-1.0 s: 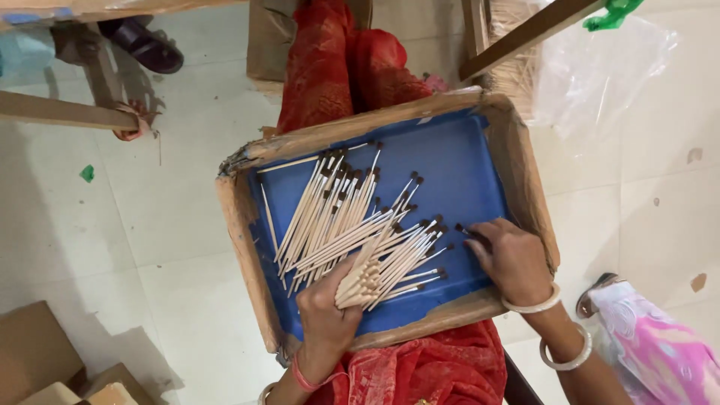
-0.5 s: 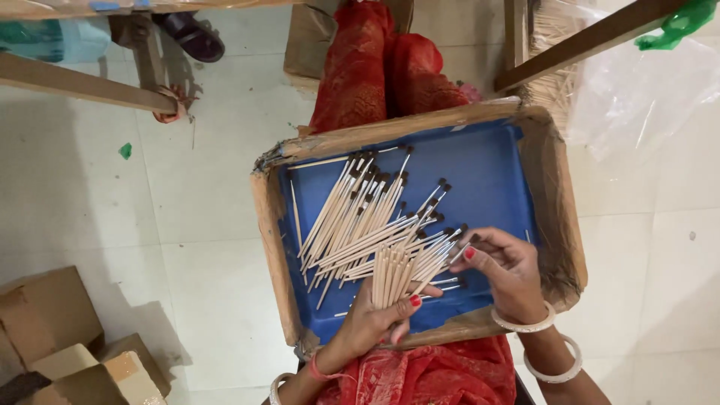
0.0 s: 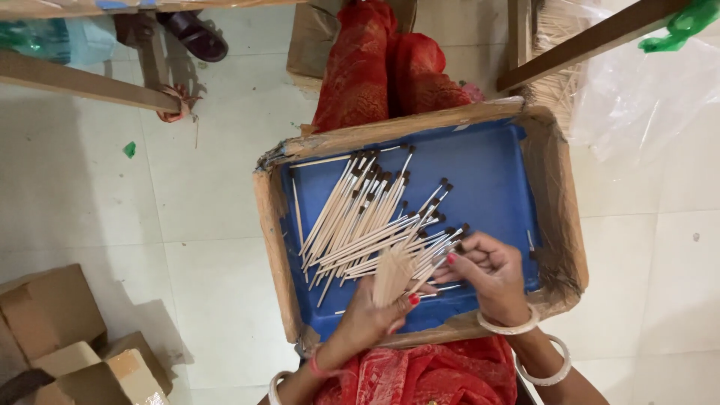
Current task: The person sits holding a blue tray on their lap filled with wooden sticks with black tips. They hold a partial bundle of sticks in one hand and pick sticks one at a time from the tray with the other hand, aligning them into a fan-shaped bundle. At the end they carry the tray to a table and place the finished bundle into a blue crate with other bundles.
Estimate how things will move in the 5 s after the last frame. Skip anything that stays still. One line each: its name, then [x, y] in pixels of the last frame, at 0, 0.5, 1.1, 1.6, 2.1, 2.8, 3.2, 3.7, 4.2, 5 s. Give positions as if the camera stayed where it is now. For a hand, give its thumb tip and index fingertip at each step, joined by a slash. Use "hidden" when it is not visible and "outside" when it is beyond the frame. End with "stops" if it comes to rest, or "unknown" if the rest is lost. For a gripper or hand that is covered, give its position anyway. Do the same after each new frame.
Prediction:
bundle of plain wooden sticks: [390, 281] [380, 286] [391, 280] [379, 275] [380, 277] [393, 281] [288, 258] [250, 255] [268, 258] [273, 255]
bunch of black-tipped sticks: [369, 227] [369, 227] [369, 227] [369, 227] [369, 227] [369, 227] [369, 227] [376, 234] [387, 242] [412, 226]
single black-tipped brush stick: [531, 242] [504, 248] [472, 255] [452, 243] [452, 241] [448, 240] hidden hidden hidden hidden
left hand: [414, 298]/[425, 282] [378, 292]/[386, 260] [407, 298]/[419, 291] [399, 287]/[404, 281] [403, 290]/[415, 291] [406, 289]/[412, 285] [322, 263]/[334, 247] [271, 243]/[294, 239] [291, 246]/[313, 245] [298, 245]/[320, 243]
right hand: [457, 255]/[454, 252] [522, 250]/[528, 243] [468, 260]/[464, 248] [459, 242]/[443, 244] [455, 240]/[441, 240] [447, 244]/[437, 253] [376, 218]/[373, 202] [338, 200]/[330, 193] [349, 245]/[321, 199] [389, 241]/[380, 232]

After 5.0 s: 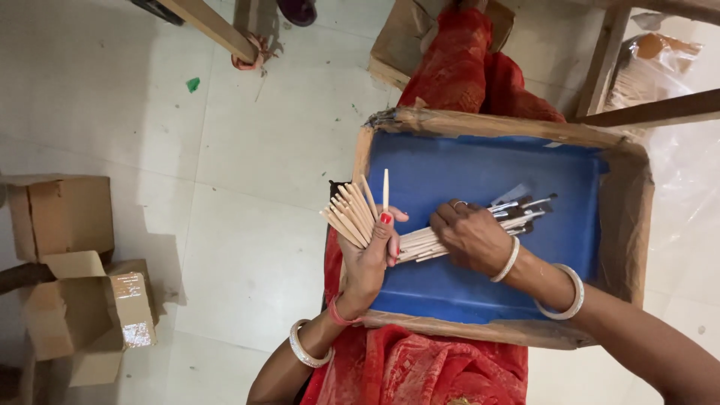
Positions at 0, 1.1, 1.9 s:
bundle of plain wooden sticks: [356, 218] [354, 214] [379, 196]
bunch of black-tipped sticks: [467, 232] [507, 197] [596, 141]
left hand: [387, 214]/[402, 219] [392, 212]/[402, 216] [414, 200]/[426, 204]
right hand: [447, 239]/[442, 227] [478, 211]/[487, 190] [534, 195]/[533, 184]

